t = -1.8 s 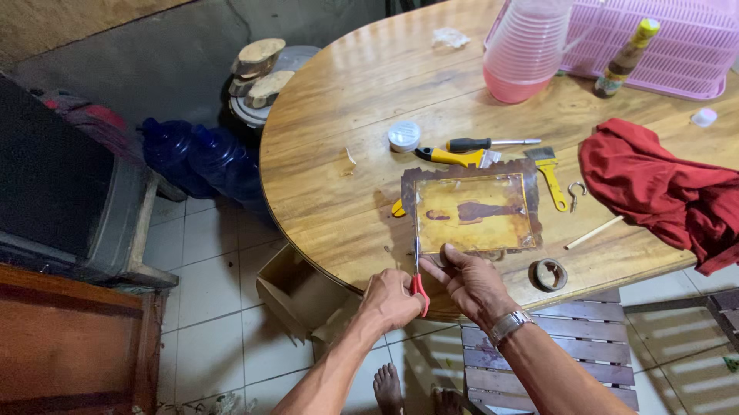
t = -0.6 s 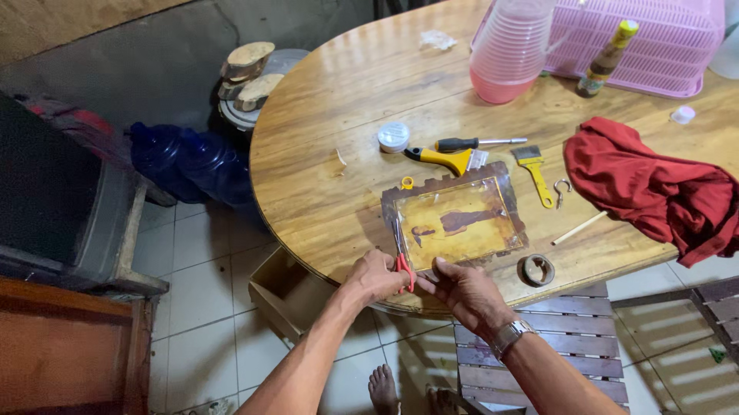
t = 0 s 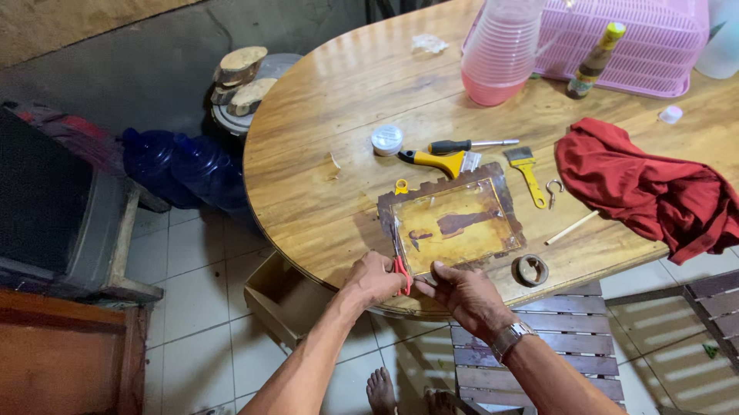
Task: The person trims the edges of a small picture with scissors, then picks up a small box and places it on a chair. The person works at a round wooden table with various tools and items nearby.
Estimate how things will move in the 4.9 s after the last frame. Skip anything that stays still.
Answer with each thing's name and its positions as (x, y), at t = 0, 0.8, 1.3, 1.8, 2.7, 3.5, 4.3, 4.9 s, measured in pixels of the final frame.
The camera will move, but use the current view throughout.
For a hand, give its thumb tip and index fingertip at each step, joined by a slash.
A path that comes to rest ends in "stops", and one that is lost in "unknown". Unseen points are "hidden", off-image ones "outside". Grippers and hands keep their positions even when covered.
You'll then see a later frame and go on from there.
red-handled scissors: (398, 261) (405, 259) (404, 260) (401, 252) (399, 247) (401, 246) (392, 224) (377, 252)
yellowed picture with brown edges: (451, 225) (459, 228) (459, 228) (456, 230) (456, 232) (459, 236) (459, 238) (447, 237)
left hand: (405, 284)/(399, 282) (411, 278)/(405, 285) (410, 279)/(403, 282) (406, 275)/(399, 276) (403, 265)/(396, 267) (399, 263)/(401, 266) (392, 242)/(389, 248) (389, 270)/(379, 274)
right hand: (439, 262)/(430, 266) (441, 267)/(435, 274) (441, 268)/(432, 274) (440, 273)/(430, 279) (441, 275)/(431, 280) (440, 275)/(429, 282) (437, 279)/(427, 283) (453, 278)/(448, 276)

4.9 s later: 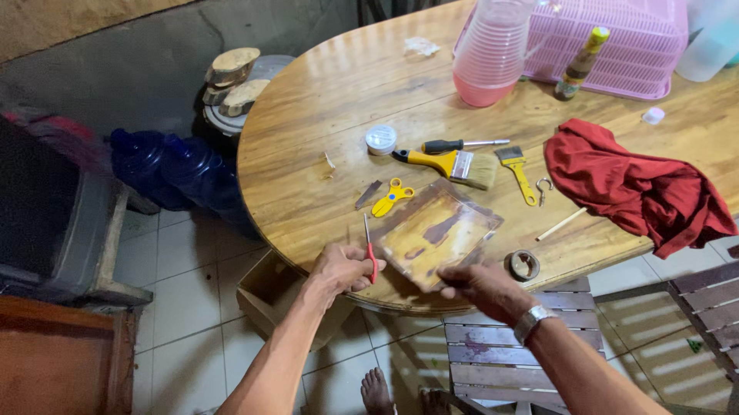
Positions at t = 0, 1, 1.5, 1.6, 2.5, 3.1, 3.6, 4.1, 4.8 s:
red-handled scissors: (371, 248) (392, 275) (396, 287) (395, 288) (399, 287) (398, 283) (398, 285) (398, 285) (393, 280)
yellowed picture with brown edges: (439, 233) (435, 229) (434, 223) (432, 223) (429, 213) (429, 209) (432, 208) (434, 211) (428, 212)
left hand: (382, 265)/(373, 269) (406, 289)/(397, 293) (411, 305)/(403, 313) (410, 307)/(402, 315) (412, 311)/(400, 317) (410, 306)/(404, 315) (405, 308)/(398, 311) (405, 308)/(399, 309) (400, 304)/(390, 306)
right hand: (445, 273)/(440, 271) (476, 250)/(462, 249) (451, 253)/(441, 251) (448, 255)/(441, 250) (428, 258)/(423, 259) (430, 256)/(428, 252) (430, 255)/(433, 251) (427, 255)/(427, 255) (422, 264)/(421, 269)

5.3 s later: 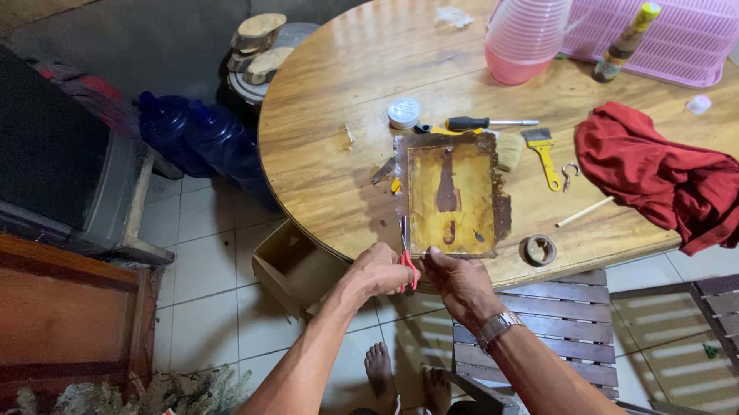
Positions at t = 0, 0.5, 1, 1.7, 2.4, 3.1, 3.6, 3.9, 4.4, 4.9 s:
red-handled scissors: (405, 254) (409, 252) (400, 252) (403, 241) (406, 234) (407, 227) (409, 220) (407, 219) stops
left hand: (415, 277)/(400, 285) (410, 279)/(398, 280) (411, 278)/(398, 281) (407, 264)/(393, 271) (404, 258)/(395, 262) (405, 250)/(395, 252) (405, 244)/(392, 247) (401, 242)/(395, 245) (399, 240)/(391, 244) (406, 237)/(400, 238)

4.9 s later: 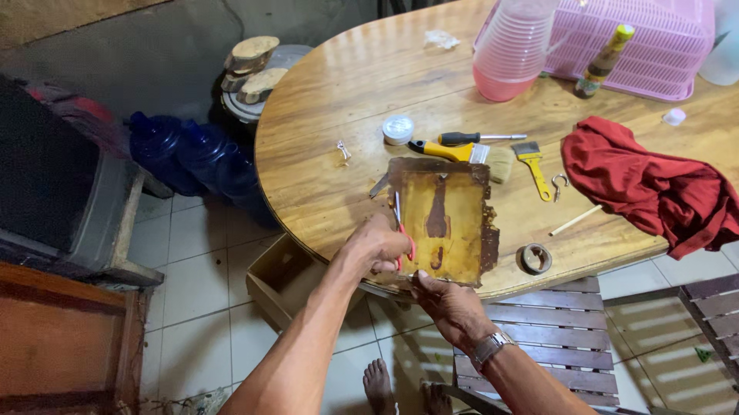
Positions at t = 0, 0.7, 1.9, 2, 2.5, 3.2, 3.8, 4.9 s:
red-handled scissors: (401, 229) (395, 230) (385, 226) (385, 225) (373, 227) (377, 214) (377, 218) (355, 224)
yellowed picture with brown edges: (440, 221) (435, 220) (426, 226) (425, 227) (427, 231) (422, 231) stops
left hand: (404, 250)/(397, 251) (396, 250)/(388, 257) (388, 247)/(377, 253) (387, 248)/(379, 250) (383, 245)/(372, 246) (377, 236)/(369, 243) (379, 239)/(372, 243) (368, 237)/(365, 245)
right hand: (425, 274)/(421, 273) (424, 273)/(419, 273) (419, 279)/(412, 283) (418, 279)/(412, 283) (422, 283)/(417, 284) (419, 285)/(416, 284) (419, 286)/(414, 287) (426, 282)/(422, 283)

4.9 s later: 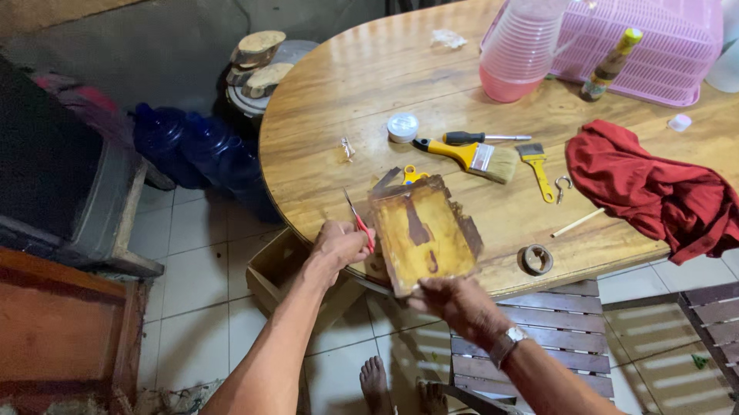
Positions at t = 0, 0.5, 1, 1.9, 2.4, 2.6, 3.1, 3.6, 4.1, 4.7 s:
red-handled scissors: (359, 221) (351, 224) (354, 231) (378, 226) (409, 250) (410, 250) (410, 253) (406, 254) (399, 254) (397, 249)
yellowed picture with brown edges: (423, 233) (423, 238) (440, 238) (471, 206) (476, 196) (478, 195) (474, 194) (468, 194) (465, 198) (459, 206)
left hand: (371, 234)/(369, 243) (363, 234)/(364, 238) (368, 240)/(365, 245) (393, 242)/(390, 247) (417, 275)/(411, 271) (418, 275)/(410, 270) (417, 276)/(411, 274) (408, 277)/(403, 274) (408, 274)/(404, 277) (405, 273)/(396, 279)
right hand: (428, 281)/(424, 283) (457, 269)/(457, 270) (479, 257)/(467, 252) (449, 229)/(444, 235) (449, 222)/(447, 223) (448, 223)/(448, 225) (446, 223)/(444, 225) (440, 224)/(439, 225) (439, 228)/(436, 230) (435, 238)/(432, 240)

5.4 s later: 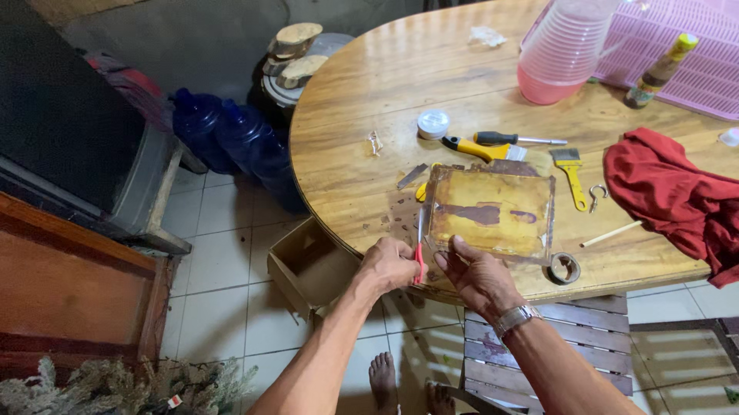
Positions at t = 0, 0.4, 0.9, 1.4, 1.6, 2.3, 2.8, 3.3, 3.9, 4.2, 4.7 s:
red-handled scissors: (418, 246) (417, 246) (414, 239) (411, 232) (409, 230) (393, 221) (412, 237) (422, 242) stops
yellowed picture with brown edges: (488, 213) (483, 220) (481, 220) (474, 226) (472, 225) (465, 234) (472, 214) stops
left hand: (419, 275)/(413, 268) (418, 271)/(409, 272) (421, 261)/(412, 259) (417, 251)/(409, 256) (415, 252)/(408, 253) (402, 237)/(395, 236) (420, 259)/(417, 257) (423, 269)/(416, 269) (420, 267)/(414, 264) (419, 266)/(416, 259) (425, 262)/(418, 263)
right hand: (459, 239)/(455, 242) (455, 248)/(453, 251) (454, 249)/(452, 251) (451, 256)/(447, 258) (452, 255)/(447, 258) (471, 258)/(470, 261) (487, 242)/(479, 241) (488, 241)/(480, 242) (492, 237)/(484, 239) (490, 237)/(482, 239) (487, 242)/(480, 245)

